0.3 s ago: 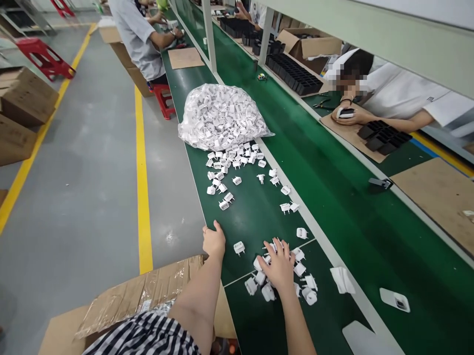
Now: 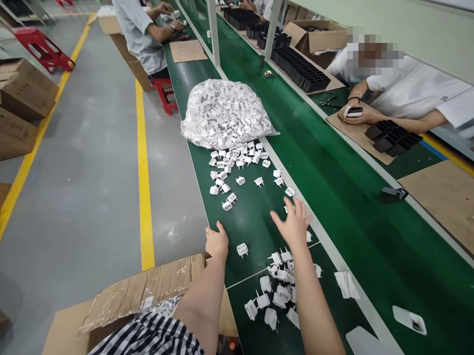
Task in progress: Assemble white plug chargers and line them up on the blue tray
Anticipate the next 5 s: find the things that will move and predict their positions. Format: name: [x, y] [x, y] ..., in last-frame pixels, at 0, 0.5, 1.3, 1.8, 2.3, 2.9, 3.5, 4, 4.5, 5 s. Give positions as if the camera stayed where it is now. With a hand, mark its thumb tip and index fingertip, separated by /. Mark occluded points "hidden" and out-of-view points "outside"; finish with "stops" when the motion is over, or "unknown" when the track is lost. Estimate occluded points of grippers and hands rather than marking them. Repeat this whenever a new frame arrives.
pile of white plug-pin caps: [281, 288] [281, 288] [296, 298] [300, 292] [300, 292] [300, 292] [300, 292] [296, 319] [287, 293] [299, 332]
left hand: [216, 222]/[210, 228] [216, 221]/[210, 228] [217, 221]/[211, 229] [216, 222]/[211, 229] [217, 222]/[211, 229] [216, 222]/[212, 229] [215, 223]/[211, 228] [215, 227]/[209, 226] [256, 225]/[259, 219] [309, 274]/[312, 262]
right hand: [272, 211]/[282, 199] [268, 181]/[272, 177] [296, 248]/[299, 233] [208, 179]/[213, 171] [243, 235]/[246, 220] [224, 178]/[230, 171] [219, 211]/[218, 207] [244, 253]/[244, 247] [323, 269]/[325, 256] [309, 286]/[303, 268]

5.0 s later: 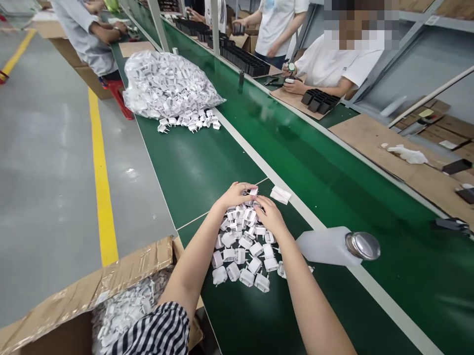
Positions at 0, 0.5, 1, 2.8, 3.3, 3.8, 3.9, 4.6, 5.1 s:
translucent dispenser bottle with metal lid: [335, 247] [335, 247] [335, 247] [341, 263] outside outside outside outside outside
folded white wiping cloth: [281, 195] [281, 195] [281, 195] outside hidden hidden hidden hidden hidden
pile of white plug-pin caps: [246, 242] [268, 280] [282, 305] [298, 352] stops
left hand: [254, 195]/[258, 188] [263, 213]/[268, 213] [269, 228]/[273, 224] [366, 277]/[358, 256] outside outside outside outside outside
right hand: [254, 205]/[251, 196] [271, 230]/[264, 222] [283, 233]/[275, 228] outside unknown

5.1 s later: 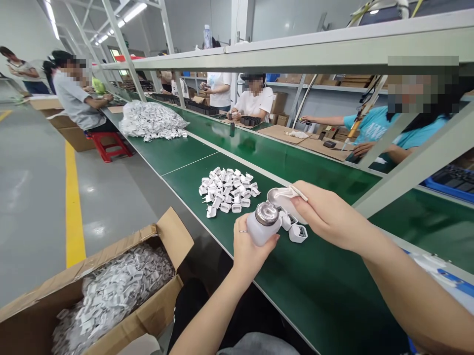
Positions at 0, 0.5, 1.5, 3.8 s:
folded white wiping cloth: [287, 199] [269, 207] [268, 206] hidden
left hand: [274, 236]/[254, 214] [275, 239]/[257, 214] [277, 219]/[270, 203] unknown
right hand: [291, 195]/[290, 203] [272, 208]/[266, 207] [272, 207]/[264, 208] unknown

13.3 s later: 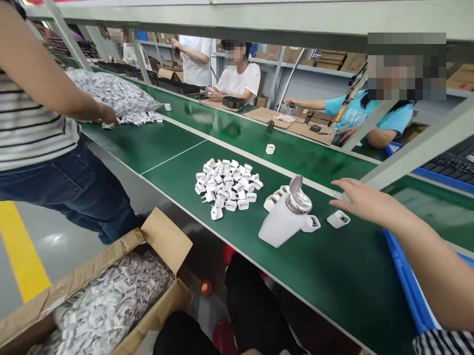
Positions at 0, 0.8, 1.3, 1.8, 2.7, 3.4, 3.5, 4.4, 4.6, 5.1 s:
folded white wiping cloth: hidden hidden [240, 325] [276, 354] [328, 280] [307, 207] [305, 208] [308, 204] [312, 200] [305, 206]
white charger housing: [270, 149] [287, 156] [339, 239] [340, 221] stops
right hand: [330, 198]/[330, 184] [284, 160]/[283, 155] [335, 244]/[329, 232] [289, 322]/[273, 282] [335, 273]/[334, 272] [309, 211]/[296, 195] [309, 212]/[295, 195] [310, 212]/[295, 195] [316, 204]/[299, 191] [306, 213]/[291, 199]

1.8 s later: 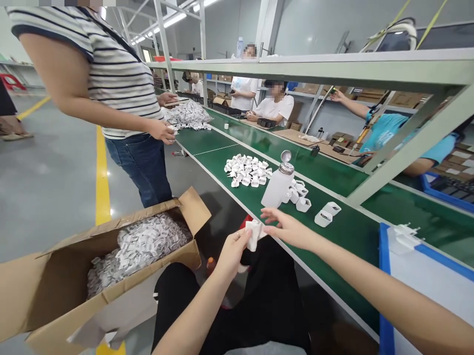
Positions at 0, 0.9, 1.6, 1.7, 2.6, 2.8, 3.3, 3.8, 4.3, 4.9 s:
translucent dispenser bottle with metal lid: [278, 186] [278, 186] [279, 182] [279, 185] [280, 183] [280, 183] [280, 185] [281, 184] [280, 183] [281, 177]
folded white wiping cloth: [254, 234] [295, 204] [293, 168] [292, 170] [293, 166] [295, 163] [291, 168] [293, 166] [305, 161] [298, 190]
left hand: [252, 228]/[259, 231] [268, 231]/[279, 239] [286, 194]/[275, 180] [285, 197]/[274, 182] [284, 197]/[273, 183] [284, 198]/[273, 183] [285, 199]/[272, 185] [285, 198]/[272, 184] [282, 196]/[267, 181] [292, 187]/[295, 193]
right hand: [266, 225]/[262, 210] [299, 198]/[301, 202] [293, 170]/[287, 161] [294, 171]/[287, 162] [294, 170]/[286, 160] [296, 164]/[289, 159] [291, 171]/[284, 164] [292, 169]/[284, 164] [310, 156]/[302, 157] [302, 185]/[296, 187]

